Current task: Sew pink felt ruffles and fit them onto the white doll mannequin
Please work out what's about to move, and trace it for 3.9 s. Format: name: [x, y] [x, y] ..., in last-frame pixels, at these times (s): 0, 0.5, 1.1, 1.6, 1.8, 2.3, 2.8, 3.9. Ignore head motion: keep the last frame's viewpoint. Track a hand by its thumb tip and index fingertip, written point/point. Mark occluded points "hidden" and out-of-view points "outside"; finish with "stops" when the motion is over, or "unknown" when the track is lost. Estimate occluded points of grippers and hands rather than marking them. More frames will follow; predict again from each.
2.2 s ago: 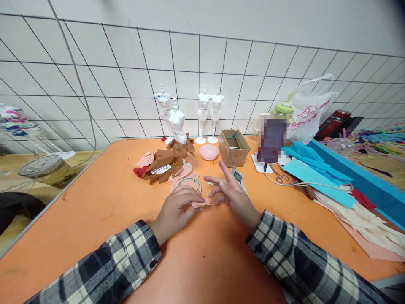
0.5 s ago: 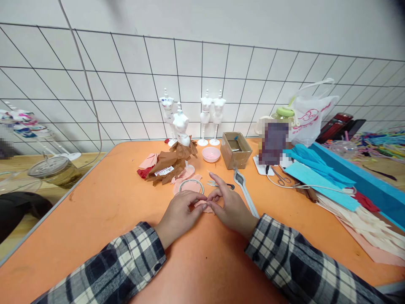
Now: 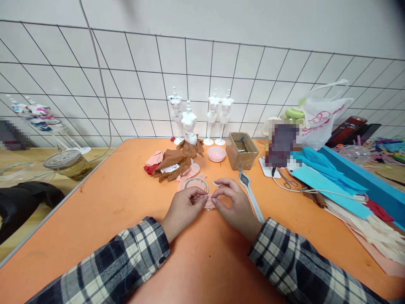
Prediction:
left hand: [207, 197]/[208, 197] [208, 198]/[210, 200] [207, 196]/[207, 197] [209, 195]/[208, 197] [209, 197]/[208, 198] [209, 197]/[209, 198] [210, 199]/[211, 198] [202, 190]/[216, 194]
right hand: [215, 198]/[213, 199] [216, 199]/[213, 199] [223, 191]/[220, 185] [215, 197]/[212, 196] [214, 198]/[211, 198] [217, 196]/[214, 198] [213, 198]/[212, 201] [212, 202]/[214, 204]

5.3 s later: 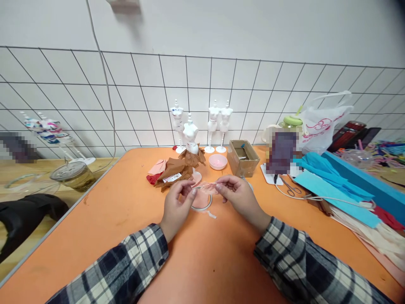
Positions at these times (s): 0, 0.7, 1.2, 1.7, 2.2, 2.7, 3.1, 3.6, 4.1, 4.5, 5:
small pleated pink felt ruffle: [206, 188] [194, 161] [195, 159] stops
left hand: [195, 189]/[195, 184] [195, 174]/[194, 176] [195, 175]/[196, 177] [196, 175]/[195, 179] [196, 175]/[195, 178] [195, 174]/[194, 178] [192, 173]/[191, 171] [181, 186]/[180, 172] [200, 209]/[201, 211] [198, 207]/[200, 209] [204, 209]/[206, 215]
right hand: [215, 186]/[214, 187] [197, 157]/[198, 158] [200, 156]/[200, 157] [203, 156]/[206, 153] [204, 160]/[202, 158] [207, 167]/[205, 167] [219, 197]/[214, 196] [215, 210]/[209, 204] [217, 207]/[213, 208] [209, 210]/[213, 207] [207, 213]/[211, 211]

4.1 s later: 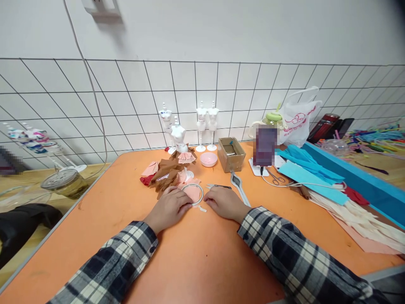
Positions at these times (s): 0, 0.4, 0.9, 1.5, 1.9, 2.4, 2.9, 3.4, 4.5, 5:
thin white tape roll: [192, 193] [192, 193] [194, 193] [192, 190] [192, 190] [191, 190] [191, 190] [188, 183] [191, 186] [192, 190]
black thread snips: [220, 187] [220, 187] [220, 187] [220, 187] [218, 187] [216, 187] [216, 188] [204, 193] [204, 194] [201, 196]
left hand: [192, 204]/[194, 206] [190, 202]/[193, 205] [197, 204]/[199, 209] [191, 202]/[188, 209] [191, 201]/[187, 209] [191, 202]/[186, 209] [189, 199]/[192, 203] [186, 193]/[190, 195] [188, 195]/[191, 197] [191, 198]/[194, 203]
right hand: [208, 201]/[205, 202] [200, 204]/[204, 202] [199, 207]/[204, 205] [211, 194]/[213, 204] [204, 203]/[198, 190] [214, 190]/[213, 196] [220, 191]/[216, 188] [205, 195]/[204, 200] [204, 197]/[207, 203] [203, 200]/[206, 205]

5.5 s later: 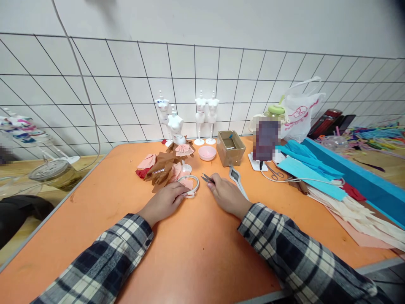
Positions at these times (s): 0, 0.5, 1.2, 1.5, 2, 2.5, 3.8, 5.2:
black thread snips: [209, 180] [217, 181] [222, 183] stops
bunch of brown felt scraps: [164, 168] [164, 168] [163, 165] [162, 166] [159, 168] [159, 160] [154, 167] [155, 169]
left hand: [186, 194]/[191, 193] [171, 184]/[171, 178] [164, 176]/[156, 170] [164, 180]/[160, 187] [144, 173]/[146, 161] [146, 166]/[148, 165] [135, 172]/[140, 170] [148, 174]/[145, 173]
right hand: [210, 185]/[211, 185] [218, 184]/[222, 181] [207, 189]/[203, 179] [180, 197]/[182, 192] [166, 192]/[162, 180] unknown

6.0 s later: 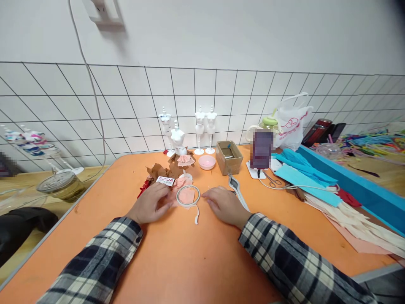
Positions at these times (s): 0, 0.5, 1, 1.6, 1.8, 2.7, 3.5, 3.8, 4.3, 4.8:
thin white tape roll: [188, 195] [188, 195] [187, 193] [185, 189] [186, 190] [180, 186] stops
flat pink felt square: [187, 196] [187, 196] [182, 197] [156, 181] [171, 184] [204, 213] [200, 214] [203, 222] [202, 219] [187, 209]
left hand: [171, 202]/[169, 202] [175, 203]/[176, 202] [174, 201]/[175, 203] [149, 181]/[149, 181] [161, 195]/[163, 195] [185, 207]/[191, 194] [206, 237]/[206, 212] [204, 220]/[199, 222] [204, 217]/[209, 210] [194, 209]/[197, 209]
right hand: [210, 199]/[203, 196] [213, 194]/[207, 187] [189, 202]/[191, 200] [186, 200]/[186, 199] [199, 191]/[195, 184] [212, 217]/[208, 219] [209, 218]/[209, 219] [205, 217]/[202, 203] [209, 208]/[208, 194] [226, 194]/[223, 194]

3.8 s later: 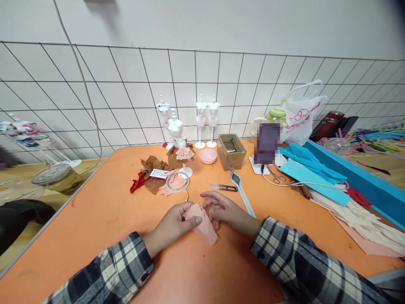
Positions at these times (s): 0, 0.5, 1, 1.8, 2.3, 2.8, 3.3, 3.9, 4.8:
black thread snips: [224, 187] [224, 187] [222, 190] [216, 206] [216, 201] [221, 202] [206, 205] stops
flat pink felt square: [202, 223] [201, 222] [185, 210] [191, 219] [184, 208] [186, 208] [189, 212] [189, 216] [193, 214]
left hand: [203, 218]/[198, 219] [203, 215]/[209, 207] [193, 206]/[196, 206] [201, 221]/[202, 223] [187, 203]/[188, 198] [191, 199]/[194, 195] [194, 201]/[198, 201] [189, 206]/[199, 193] [195, 208]/[201, 205]
right hand: [205, 215]/[202, 199] [209, 205]/[208, 190] [227, 190]/[224, 190] [215, 210]/[209, 208] [216, 208]/[213, 207] [214, 202]/[211, 201] [205, 211]/[208, 213] [206, 208]/[209, 210] [209, 208]/[211, 214]

